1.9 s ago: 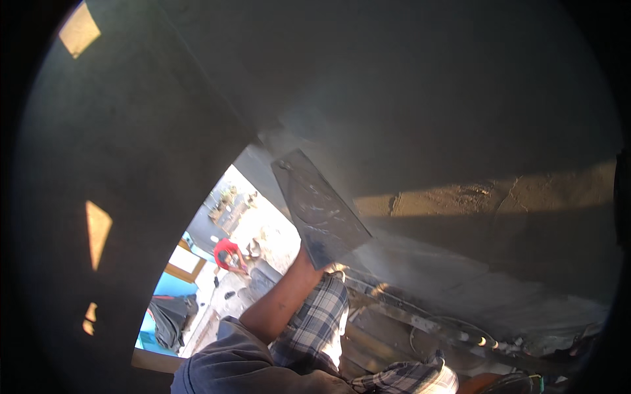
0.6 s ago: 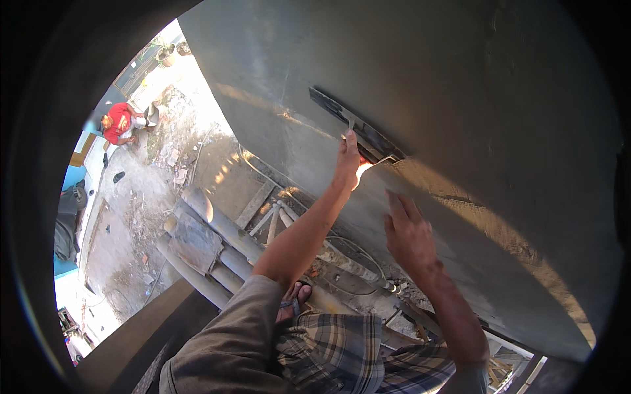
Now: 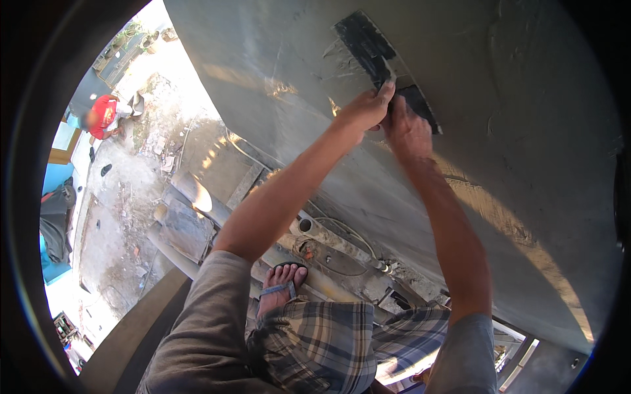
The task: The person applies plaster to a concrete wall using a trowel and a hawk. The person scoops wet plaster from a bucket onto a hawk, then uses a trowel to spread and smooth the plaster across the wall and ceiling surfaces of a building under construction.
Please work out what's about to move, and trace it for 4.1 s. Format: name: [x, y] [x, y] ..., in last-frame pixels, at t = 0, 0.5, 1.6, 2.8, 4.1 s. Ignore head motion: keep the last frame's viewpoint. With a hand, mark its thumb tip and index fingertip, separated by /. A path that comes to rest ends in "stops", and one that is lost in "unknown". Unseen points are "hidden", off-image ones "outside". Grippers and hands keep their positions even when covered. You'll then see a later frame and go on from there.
rectangular steel plastering trowel: [387, 73] [460, 116] [382, 26] [375, 139] [347, 59]
left hand: [386, 84]/[386, 105] [231, 214]/[232, 206] [266, 208]/[256, 201] [264, 209]/[256, 204] [264, 211]/[255, 209]
right hand: [386, 113]/[397, 109] [460, 161]/[472, 156] [371, 68]/[383, 62] [373, 162]/[379, 158] [331, 97]/[340, 93]

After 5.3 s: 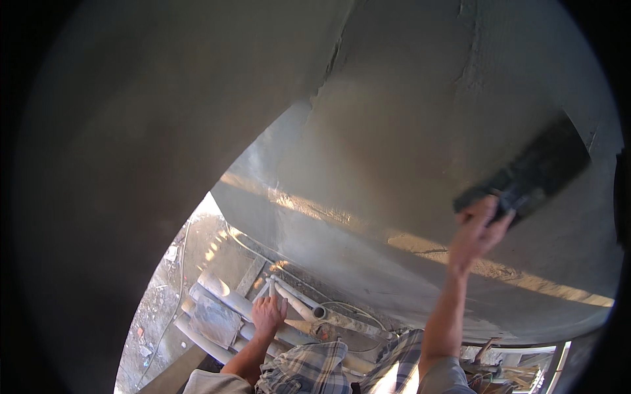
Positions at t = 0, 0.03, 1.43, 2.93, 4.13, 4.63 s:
rectangular steel plastering trowel: [525, 174] [514, 158] [400, 63] [495, 184] [372, 212] [327, 224]
right hand: [486, 196]/[488, 190] [475, 194]/[478, 187] [355, 91]/[362, 98] [466, 220]/[474, 214] [370, 241]/[377, 236] [334, 244]/[333, 238]

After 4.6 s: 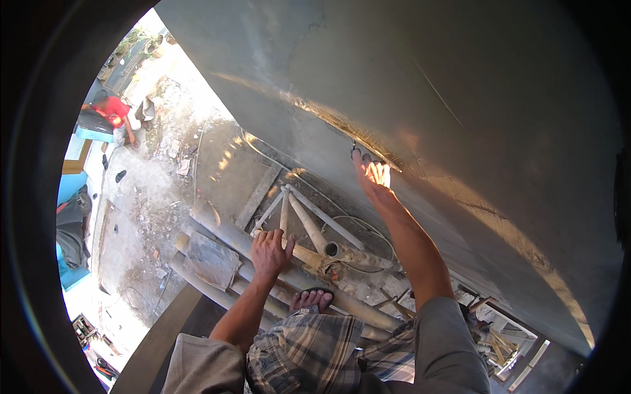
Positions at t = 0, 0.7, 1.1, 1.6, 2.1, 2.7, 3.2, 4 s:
rectangular steel plastering trowel: [353, 138] [597, 181] [404, 188] [476, 172] [575, 245] [475, 206] [590, 304] [451, 291]
left hand: [292, 237]/[282, 237] [289, 235]/[280, 235] [288, 232]/[278, 233] [285, 231]/[277, 230] [283, 229]/[277, 221] [239, 270]/[232, 259] [461, 280]/[466, 253] [437, 292]/[431, 295]
right hand: [360, 164]/[359, 156] [580, 202]/[581, 194] [405, 210]/[404, 201] [465, 208]/[473, 206] [543, 265]/[553, 261] [465, 225]/[472, 224] [574, 300]/[575, 303] [438, 312]/[446, 310]

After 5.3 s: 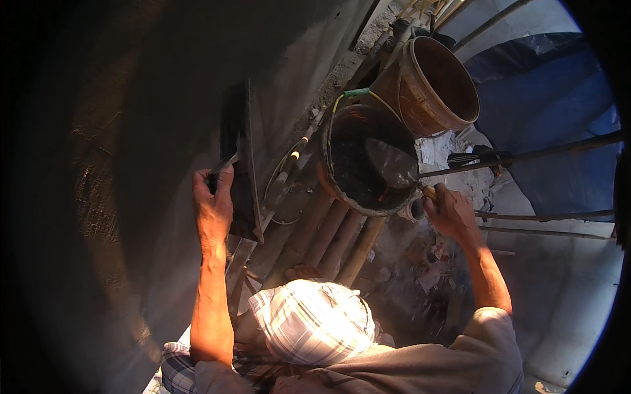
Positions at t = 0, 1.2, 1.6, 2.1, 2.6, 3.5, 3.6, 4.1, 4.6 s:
rectangular steel plastering trowel: [240, 163] [331, 109] [335, 126] [355, 120] [367, 142] [381, 156] [403, 159] [367, 115] [289, 122]
pointed trowel with wooden handle: [402, 171] [384, 179] [386, 199] [383, 185] [384, 203] [369, 227] [376, 231] [356, 214] [358, 188]
left hand: [226, 166]/[221, 180] [318, 102]/[331, 106] [320, 121]/[337, 130] [339, 119]/[344, 118] [346, 131]/[352, 132] [358, 159]/[361, 150] [385, 157]/[387, 155] [346, 138]/[347, 124] [268, 105]/[279, 107]
right hand: [429, 203]/[439, 197] [400, 196]/[405, 176] [401, 227]/[401, 223] [387, 211]/[394, 192] [387, 224]/[394, 200] [381, 245]/[385, 228] [379, 251]/[383, 235] [375, 237]/[369, 240] [382, 223]/[379, 236]

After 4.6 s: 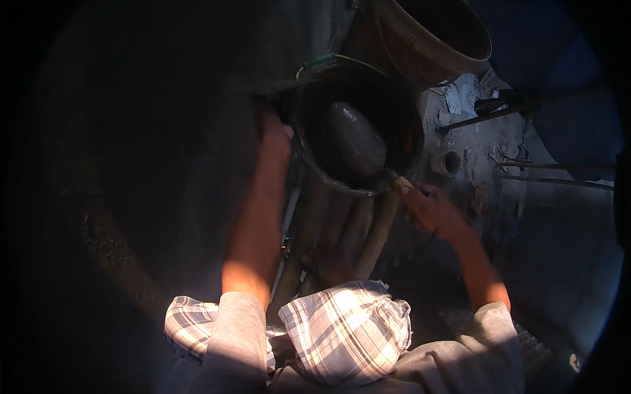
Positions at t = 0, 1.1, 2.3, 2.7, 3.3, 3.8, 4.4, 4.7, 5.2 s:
rectangular steel plastering trowel: [281, 98] [328, 127] [235, 133] [134, 205] [117, 326] [140, 311] [118, 298] [55, 263] [97, 286]
pointed trowel with wooden handle: [370, 153] [359, 109] hidden hidden hidden hidden hidden hidden hidden
left hand: [252, 88]/[268, 85] [321, 132]/[343, 119] [235, 147]/[258, 121] [146, 226]/[151, 197] [129, 344]/[113, 324] [154, 324]/[141, 304] [127, 305]/[133, 288] [162, 281]/[163, 267] outside/[224, 393]
right hand: [403, 188]/[403, 203] [400, 183]/[403, 150] [415, 119]/[421, 106] unknown

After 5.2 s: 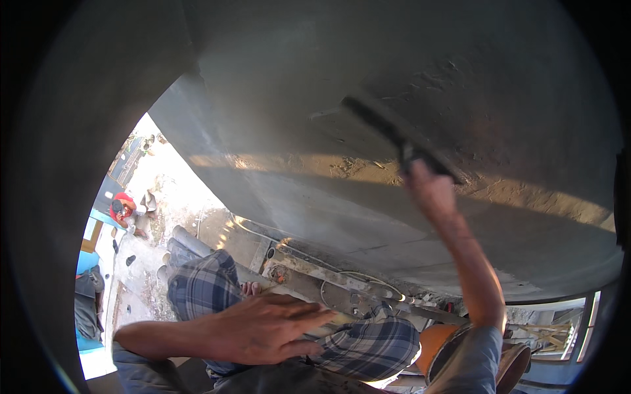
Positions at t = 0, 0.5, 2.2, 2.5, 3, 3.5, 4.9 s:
rectangular steel plastering trowel: [402, 140] [375, 92] [574, 103] [604, 160] [388, 232] [450, 207] [526, 166]
left hand: [321, 349]/[331, 307] [324, 332]/[342, 298] [337, 312]/[346, 282] [339, 315]/[350, 282] [310, 329]/[306, 288] [334, 321]/[321, 283] [326, 310]/[341, 278]
right hand: [406, 172]/[418, 166] [378, 129]/[394, 124] [561, 134]/[568, 132] [574, 151]/[586, 143] [396, 242]/[399, 230] [452, 231]/[458, 225] [510, 200]/[519, 203]

